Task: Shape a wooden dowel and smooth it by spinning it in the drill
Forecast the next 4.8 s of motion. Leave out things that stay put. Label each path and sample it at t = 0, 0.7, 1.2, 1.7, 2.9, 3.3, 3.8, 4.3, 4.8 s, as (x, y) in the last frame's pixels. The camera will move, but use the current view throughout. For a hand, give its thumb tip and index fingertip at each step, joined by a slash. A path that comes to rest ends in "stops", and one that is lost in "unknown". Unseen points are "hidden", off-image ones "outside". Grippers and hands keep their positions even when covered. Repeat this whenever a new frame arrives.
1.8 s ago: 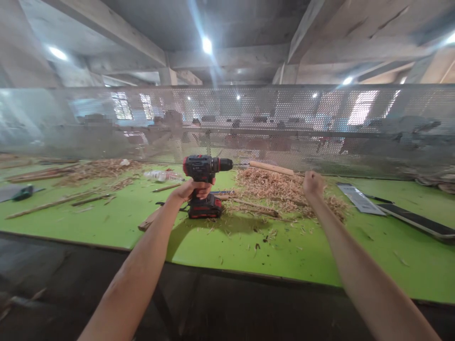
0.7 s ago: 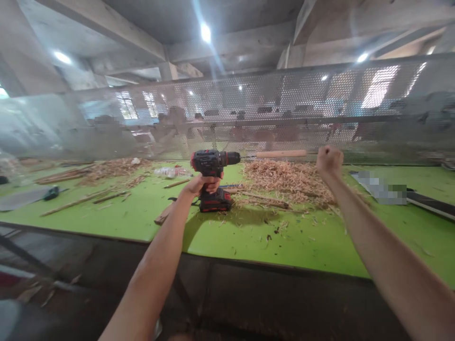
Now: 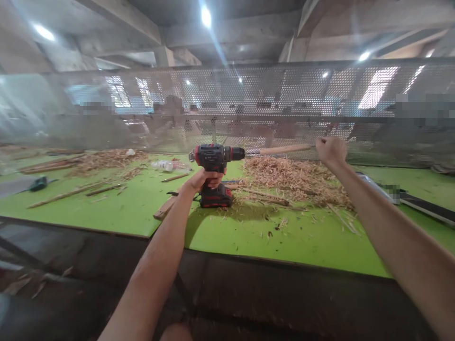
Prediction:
thick wooden dowel: (285, 149) (285, 151) (281, 151) (278, 151) (279, 153) (278, 156) (277, 153) stops
thin wooden stick: (316, 145) (326, 151) (329, 150) (328, 149) (331, 155) (330, 158) (327, 152) (331, 152) (331, 149)
right hand: (317, 141)/(314, 148) (298, 144)/(295, 154) (296, 145)/(292, 153) (297, 142)/(295, 147) (298, 188)/(296, 194) (293, 189)/(294, 195) (293, 189)/(293, 194) (291, 191)/(292, 196) (290, 192)/(291, 197)

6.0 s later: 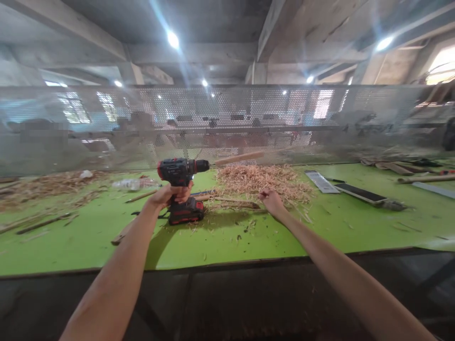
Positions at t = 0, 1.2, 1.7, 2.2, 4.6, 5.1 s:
thick wooden dowel: (240, 158) (233, 157) (229, 156) (226, 155) (231, 153) (231, 156)
thin wooden stick: (279, 151) (260, 151) (252, 149) (247, 147) (256, 145) (256, 148)
left hand: (189, 190)/(189, 189) (183, 183)/(185, 171) (201, 162)/(189, 166) (208, 161)/(182, 171) (206, 165)/(185, 175) (206, 166)/(186, 175)
right hand: (258, 196)/(258, 200) (170, 202)/(183, 184) (174, 193)/(184, 181) (176, 191)/(184, 181) unknown

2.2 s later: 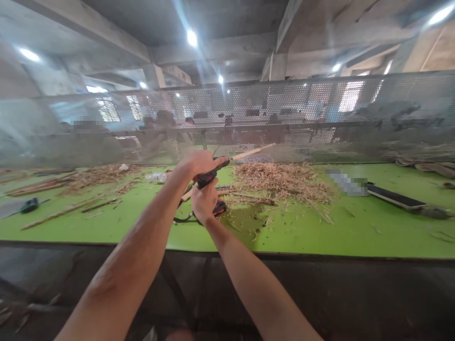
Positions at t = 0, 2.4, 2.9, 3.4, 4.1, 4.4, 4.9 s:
thick wooden dowel: (246, 154) (251, 152) (251, 155) (252, 153) (249, 148) (254, 150) (260, 147)
thin wooden stick: (267, 147) (277, 145) (277, 148) (277, 145) (272, 138) (279, 143) (287, 140)

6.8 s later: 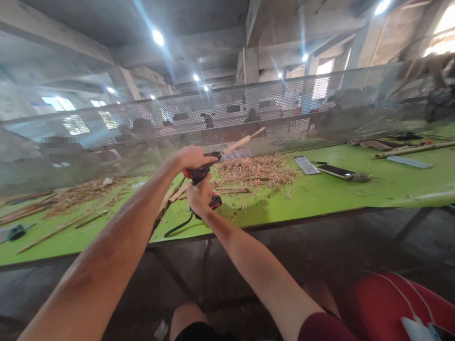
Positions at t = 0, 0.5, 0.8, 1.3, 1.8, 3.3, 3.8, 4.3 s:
thick wooden dowel: (237, 145) (240, 148) (243, 149) (239, 153) (242, 153) (242, 155) stops
thin wooden stick: (257, 133) (258, 138) (263, 141) (259, 147) (263, 147) (264, 152) (263, 147) (272, 151)
left hand: (217, 159)/(200, 166) (221, 160)/(204, 166) (223, 162)/(206, 168) (222, 162)/(206, 168) (223, 162)/(207, 167) (220, 163)/(204, 170) (219, 165)/(204, 171) (212, 166)/(203, 171)

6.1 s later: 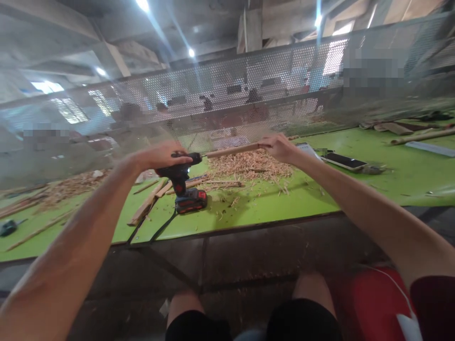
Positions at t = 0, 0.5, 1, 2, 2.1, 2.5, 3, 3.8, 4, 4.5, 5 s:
thick wooden dowel: (233, 151) (230, 154) (230, 155) (229, 157) (229, 156) (230, 159) stops
thin wooden stick: (269, 144) (268, 148) (268, 147) (270, 151) (269, 152) (272, 155) (274, 154) stops
left hand: (193, 159)/(188, 157) (258, 149)/(252, 153) (252, 149)/(253, 151) (252, 150)/(250, 155) (253, 149)/(250, 155) (252, 151)/(252, 158) (251, 151)/(253, 157) (251, 151)/(254, 158) (250, 152)/(253, 157) (250, 150)/(253, 158) (252, 154)/(256, 162)
right hand: (263, 144)/(257, 148) (276, 135)/(271, 147) (262, 150)/(262, 158) (270, 151)/(272, 155) (274, 148)/(273, 153) (270, 158)/(278, 164) (271, 156)/(287, 158) (274, 153)/(285, 157) (271, 152)/(283, 160) (271, 154)/(263, 159) (271, 159)/(275, 166)

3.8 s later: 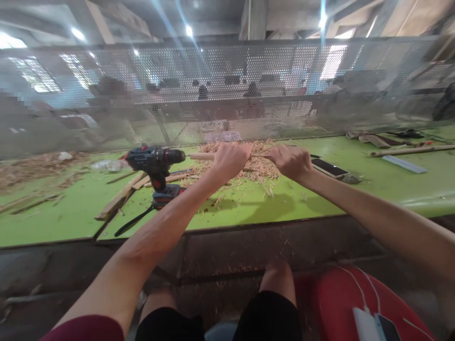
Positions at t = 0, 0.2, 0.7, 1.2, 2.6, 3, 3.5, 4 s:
thick wooden dowel: (218, 156) (217, 155) (217, 156) (217, 158) (217, 156) (217, 156) (217, 156) (208, 154)
thin wooden stick: (265, 156) (262, 154) (262, 154) (264, 156) (245, 225) (274, 196) (282, 182) (282, 182)
left hand: (239, 150)/(241, 156) (238, 150)/(241, 156) (238, 149)/(241, 157) (240, 153)/(244, 162) (224, 226)/(228, 226) (179, 255)/(185, 258) (136, 279)/(142, 280) (149, 188)/(137, 169)
right hand: (262, 154)/(273, 159) (259, 152)/(271, 162) (259, 155)/(251, 159) (259, 160)/(262, 168) (243, 227)/(235, 223) (269, 197)/(266, 201) (274, 159)/(270, 158) (206, 159)/(212, 160)

